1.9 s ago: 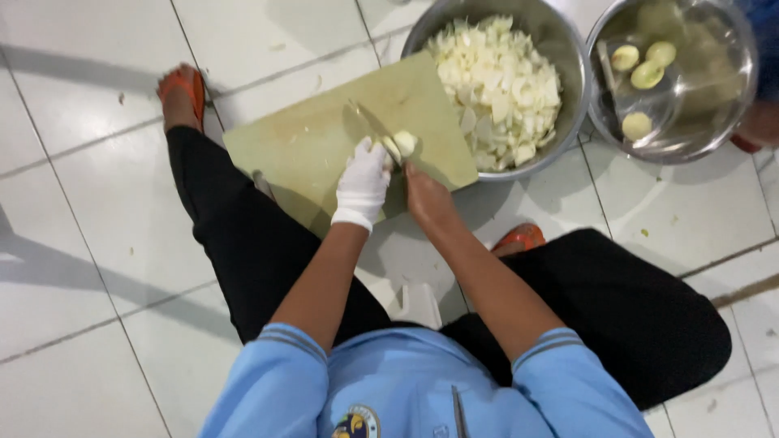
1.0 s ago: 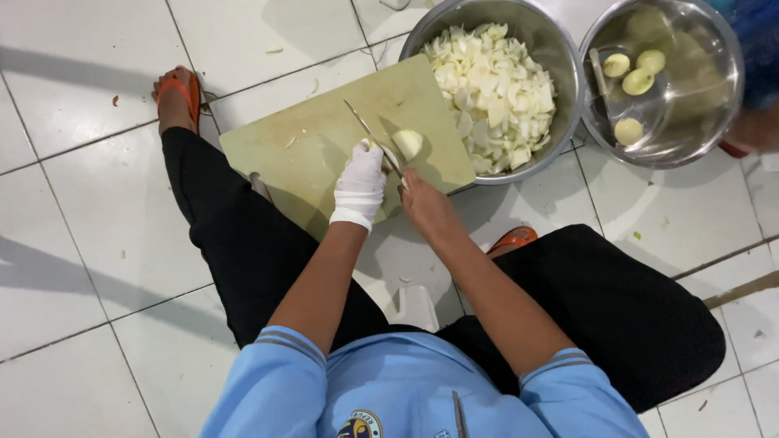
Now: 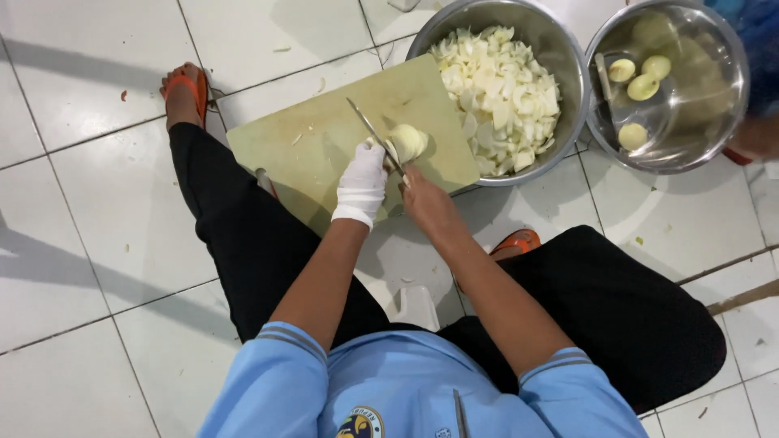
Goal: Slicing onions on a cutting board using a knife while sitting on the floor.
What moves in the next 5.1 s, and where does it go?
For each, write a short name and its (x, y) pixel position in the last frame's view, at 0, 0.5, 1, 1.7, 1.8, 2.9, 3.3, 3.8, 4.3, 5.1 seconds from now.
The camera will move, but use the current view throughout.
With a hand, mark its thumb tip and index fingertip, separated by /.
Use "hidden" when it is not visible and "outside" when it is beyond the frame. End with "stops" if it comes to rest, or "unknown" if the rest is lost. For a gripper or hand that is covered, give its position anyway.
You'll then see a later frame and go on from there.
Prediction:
kitchen knife with pale handle: (381, 142) (383, 143) (380, 144) (378, 149) (377, 146) (375, 148) (379, 143) (404, 141) (395, 139) (388, 137)
left hand: (383, 170)/(382, 159) (378, 172)/(378, 163) (378, 169)/(379, 163) (376, 170)/(376, 165) (378, 168)/(378, 162) (376, 172)/(372, 159) (383, 167)/(377, 157) (390, 157)/(378, 153) stops
right hand: (408, 185)/(410, 170) (409, 185)/(408, 173) (412, 179)/(405, 173) (410, 195)/(409, 185) (408, 181)/(407, 174) (403, 191)/(403, 181) (411, 187)/(403, 172) (421, 181)/(422, 171) (417, 158)/(418, 168) (415, 159)/(411, 173)

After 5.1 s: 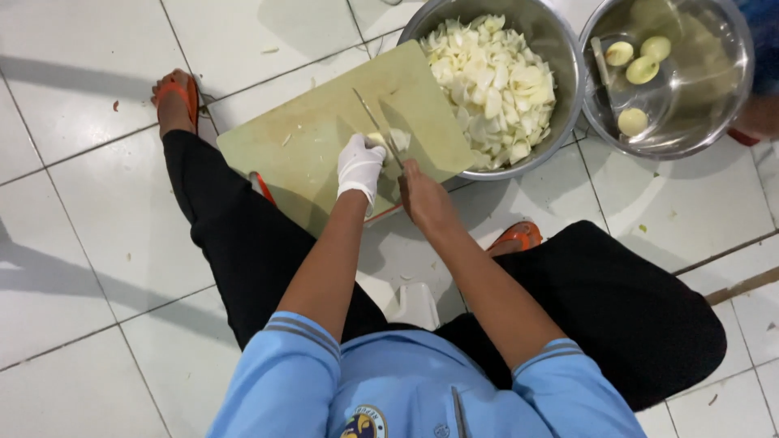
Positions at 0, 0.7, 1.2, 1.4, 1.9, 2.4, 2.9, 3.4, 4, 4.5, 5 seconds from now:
kitchen knife with pale handle: (383, 134) (386, 137) (395, 136) (383, 138) (384, 140) (392, 146) (393, 148) (396, 150) (400, 145) (443, 140) (487, 147)
left hand: (381, 151)/(375, 148) (378, 154)/(376, 153) (378, 152)/(378, 153) (381, 152)/(380, 152) (379, 148)/(377, 152) (380, 153)/(378, 150) (383, 154)/(383, 151) (382, 154)/(385, 151) (371, 168)/(365, 160) (353, 212)/(335, 183) (362, 210)/(342, 176)
right hand: (410, 155)/(408, 169) (404, 176)/(409, 163) (411, 154)/(409, 166) (399, 181)/(405, 178) (403, 164)/(402, 174) (400, 184)/(410, 166) (411, 189)/(413, 183) (412, 187)/(415, 173) (417, 183)/(419, 176) (460, 179)/(462, 167) (519, 163)/(515, 155)

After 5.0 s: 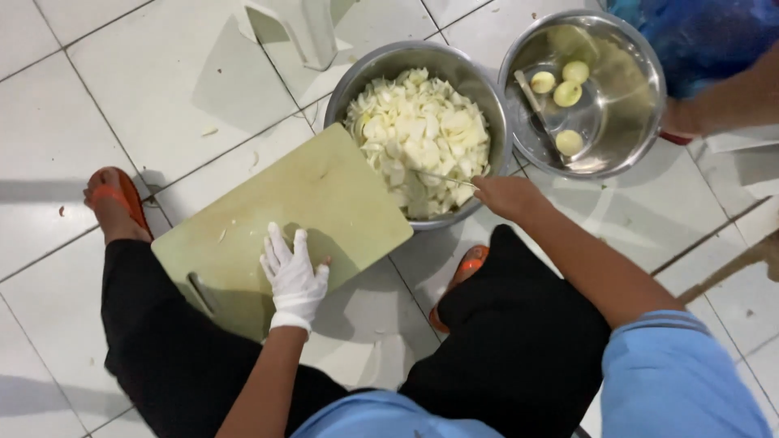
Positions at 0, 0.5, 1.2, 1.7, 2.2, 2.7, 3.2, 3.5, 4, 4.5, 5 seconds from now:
kitchen knife with pale handle: (446, 178) (496, 141) (608, 161) (600, 182) (577, 118) (589, 67) (583, 76) (581, 80) (369, 241) (333, 210) (309, 213)
peeled onion: (568, 142) (568, 142) (568, 142) (515, 149) (533, 91) (533, 91) (547, 94) (548, 85) (336, 240) (303, 228) (312, 224)
left hand: (328, 265)/(301, 234) (339, 259)/(316, 223) (360, 250)/(338, 219) (364, 248)/(339, 213) (356, 249)/(338, 209) (365, 256)/(344, 217) (366, 248)/(352, 222) (364, 260)/(343, 223) (310, 238)/(345, 229) (311, 234)/(278, 213) (316, 225)/(300, 221)
right hand: (480, 190)/(476, 180) (519, 173)/(526, 159) (627, 177)/(634, 176) (617, 196)/(607, 200) (583, 149)/(594, 143) (561, 100)/(561, 98) (556, 95)/(559, 84) (569, 87)/(557, 63) (344, 237)/(326, 217) (342, 241)/(345, 219) (341, 255)/(344, 235)

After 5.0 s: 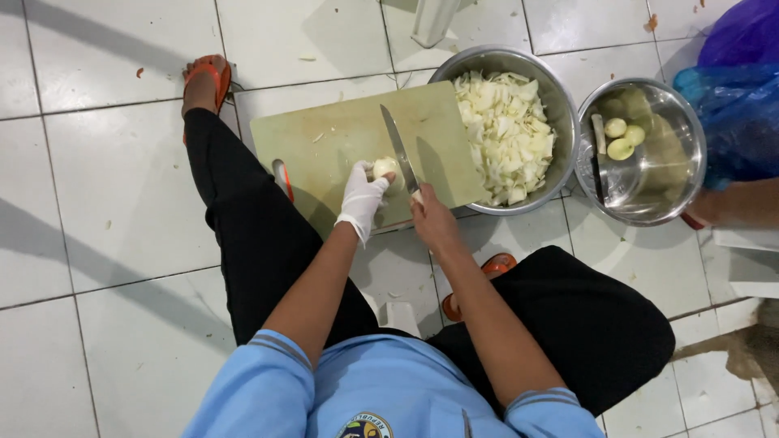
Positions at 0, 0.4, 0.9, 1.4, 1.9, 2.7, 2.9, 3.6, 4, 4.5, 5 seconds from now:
kitchen knife with pale handle: (402, 156) (399, 170) (387, 160) (374, 152) (426, 158) (461, 148) (469, 142) (434, 150) (437, 144) (429, 147) (424, 140)
peeled onion: (386, 170) (382, 167) (388, 172) (384, 169) (419, 153) (403, 159) (413, 158) (417, 153) (420, 152) (419, 145) (417, 143)
left hand: (391, 172)/(374, 165) (390, 166)/(372, 163) (393, 171)/(377, 164) (394, 176)/(375, 162) (369, 169)/(358, 143) (400, 173)/(395, 152) (406, 165)/(402, 133) (411, 168)/(414, 160) stops
right hand: (415, 200)/(419, 186) (420, 211)/(424, 203) (403, 205)/(408, 198) (398, 192)/(395, 195) (429, 195)/(436, 180) (456, 187)/(473, 169) (468, 185)/(478, 173) (445, 188)/(443, 180) (445, 188)/(446, 175) (440, 187)/(442, 175) (440, 184)/(439, 173)

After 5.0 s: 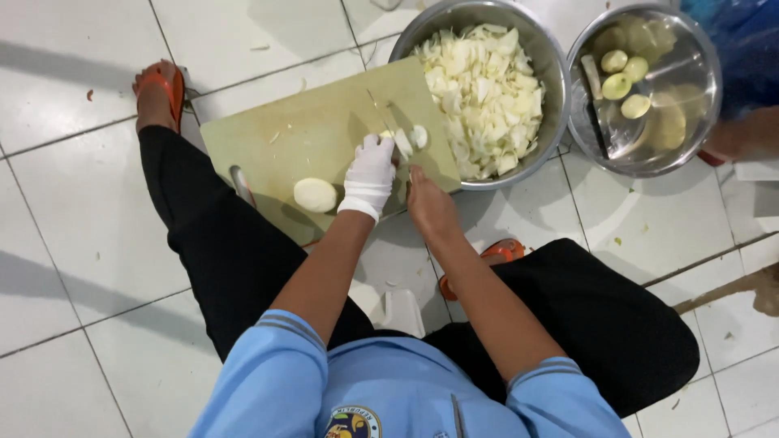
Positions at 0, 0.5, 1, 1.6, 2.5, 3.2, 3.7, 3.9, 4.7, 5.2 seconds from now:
kitchen knife with pale handle: (392, 137) (391, 135) (389, 137) (389, 136) (385, 137) (391, 145) (394, 150) (393, 143) (390, 151) (404, 149)
left hand: (391, 164)/(387, 152) (391, 163)/(388, 153) (386, 162)/(385, 157) (382, 161)/(383, 157) (384, 163)/(380, 158) (367, 144)/(360, 125) (337, 147)/(310, 111) (391, 157)/(382, 148) stops
right hand: (416, 181)/(414, 169) (416, 183)/(413, 170) (414, 178)/(413, 167) (411, 162)/(412, 171) (409, 163)/(407, 175) (417, 188)/(418, 178) (414, 186)/(417, 182) (414, 178)/(417, 172) (417, 190)/(418, 179) (422, 188)/(423, 178)

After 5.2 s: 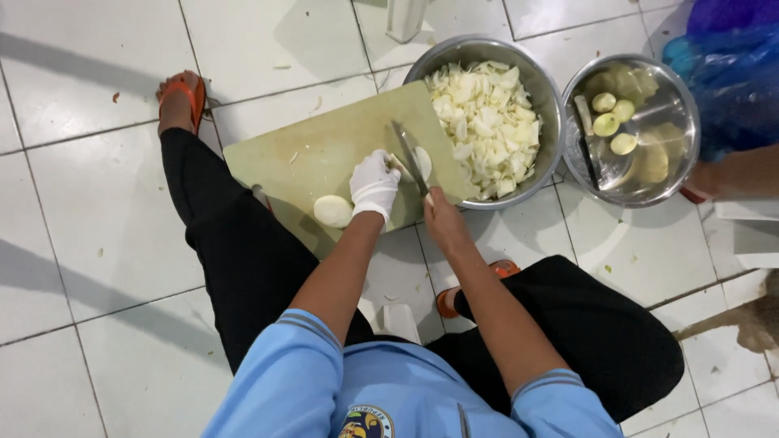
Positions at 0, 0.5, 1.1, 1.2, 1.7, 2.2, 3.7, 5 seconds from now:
kitchen knife with pale handle: (413, 164) (403, 169) (402, 167) (403, 166) (398, 168) (428, 158) (409, 168) (420, 167)
right hand: (428, 202)/(430, 193) (418, 185)/(420, 199) (420, 209)/(419, 200) (418, 207)/(418, 201) (406, 212)/(411, 208) (435, 195)/(436, 191) (420, 216)/(422, 207) (428, 203)/(428, 197)

